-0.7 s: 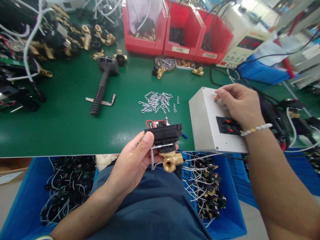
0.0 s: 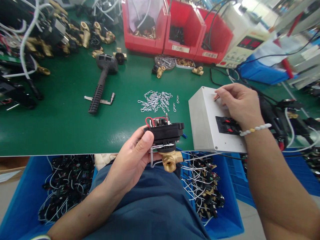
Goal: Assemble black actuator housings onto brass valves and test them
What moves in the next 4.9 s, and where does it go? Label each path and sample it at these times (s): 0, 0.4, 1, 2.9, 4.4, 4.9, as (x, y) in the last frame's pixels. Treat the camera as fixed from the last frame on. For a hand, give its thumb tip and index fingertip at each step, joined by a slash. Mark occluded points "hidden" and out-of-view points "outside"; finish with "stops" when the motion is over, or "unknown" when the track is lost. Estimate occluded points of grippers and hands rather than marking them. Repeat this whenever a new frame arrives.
black actuator assembled with brass valve: (166, 142) (154, 134) (115, 136) hidden hidden hidden
black actuator housing with white cable: hidden hidden hidden hidden (65, 119) (93, 121)
white test cable with black connector: hidden (201, 156) (212, 163) (248, 163) hidden (207, 155)
left hand: (151, 129)/(161, 125) (140, 124)/(159, 126) (127, 128)/(141, 132) (192, 191)/(194, 180) outside/(0, 91) unknown

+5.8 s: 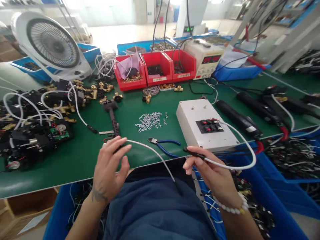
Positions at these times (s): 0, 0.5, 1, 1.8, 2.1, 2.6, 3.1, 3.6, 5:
black actuator housing with white cable: (114, 143) (100, 145) (100, 145) (100, 145) (100, 145) (100, 145) (100, 145) (101, 146) (144, 163)
white test cable with black connector: (235, 167) (239, 165) (255, 167) (252, 160) (252, 159) (248, 163) (219, 164) (196, 157) (196, 157)
left hand: (126, 157)/(132, 146) (184, 174)/(185, 174) (197, 194)/(191, 196) (177, 172)/(183, 173) (182, 173)/(183, 171) (180, 173)/(182, 172) (146, 155)/(144, 146) (109, 145)/(98, 140) (151, 177)/(142, 147)
right hand: (194, 159)/(187, 148) (202, 160)/(197, 152) (216, 168)/(211, 159) (222, 167)/(211, 163) (220, 165)/(209, 162) (214, 169)/(207, 164) (194, 179)/(191, 190) (206, 104)/(204, 104) (191, 124)/(189, 101)

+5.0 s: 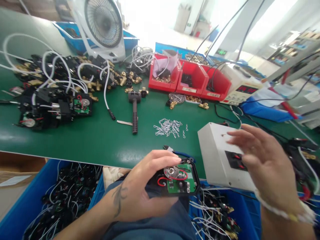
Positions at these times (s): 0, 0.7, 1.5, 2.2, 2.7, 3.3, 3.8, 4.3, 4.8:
black actuator housing with white cable: (176, 177) (161, 161) (155, 153) (159, 152) (159, 152) (157, 152) (152, 145) (151, 150) (160, 154)
brass valve with black collar: hidden hidden hidden (166, 187) (174, 180) (178, 178) (167, 181) (170, 190) (164, 183)
left hand: (173, 193)/(181, 160) (160, 144)/(157, 143) (110, 113)/(109, 108) (168, 200)/(173, 178) (160, 169)/(167, 157) (160, 157)/(157, 142) (144, 137)/(152, 131) (143, 141)/(151, 131) (156, 162)/(161, 133)
right hand: (232, 151)/(235, 125) (159, 171)/(163, 149) (163, 161)/(165, 148) (181, 173)/(156, 172) (174, 190)/(170, 164) (186, 187)/(177, 166) (173, 199)/(166, 169) (170, 208)/(177, 176) (172, 189)/(166, 167)

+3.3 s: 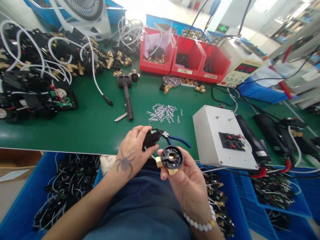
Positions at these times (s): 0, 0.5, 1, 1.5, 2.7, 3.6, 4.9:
black actuator housing with white cable: (151, 139) (143, 131) (141, 135) (150, 138) (171, 141) (151, 131) (162, 136)
brass valve with black collar: (170, 161) (159, 165) (161, 172) (156, 167) (176, 168) (156, 144) (166, 153)
small metal retaining clip: (178, 119) (178, 119) (178, 119) (178, 119) (178, 119) (178, 119) (163, 140)
left hand: (154, 143)/(151, 128) (132, 121)/(143, 116) (130, 125)/(141, 116) (145, 146)/(150, 115) (174, 172)/(166, 133) (157, 150)/(146, 127) (165, 157)/(159, 129)
right hand: (177, 169)/(170, 149) (164, 181)/(158, 153) (161, 189)/(168, 159) (163, 172)/(158, 151) (197, 143)/(179, 125) (182, 115)/(184, 115) (171, 138)/(168, 139)

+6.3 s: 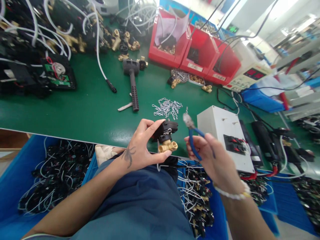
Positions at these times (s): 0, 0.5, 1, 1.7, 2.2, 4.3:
blue-handled cutting pliers: (195, 135) (212, 137) (217, 137) (222, 137) (311, 141) hidden
right hand: (204, 135)/(187, 139) (200, 147)/(196, 138) unknown

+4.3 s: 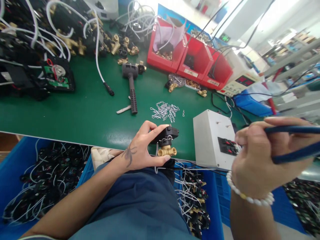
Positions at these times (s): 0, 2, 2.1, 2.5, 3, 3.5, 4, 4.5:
blue-handled cutting pliers: hidden (219, 138) (289, 137) (219, 145) (172, 142) (168, 161) (238, 138) (266, 141)

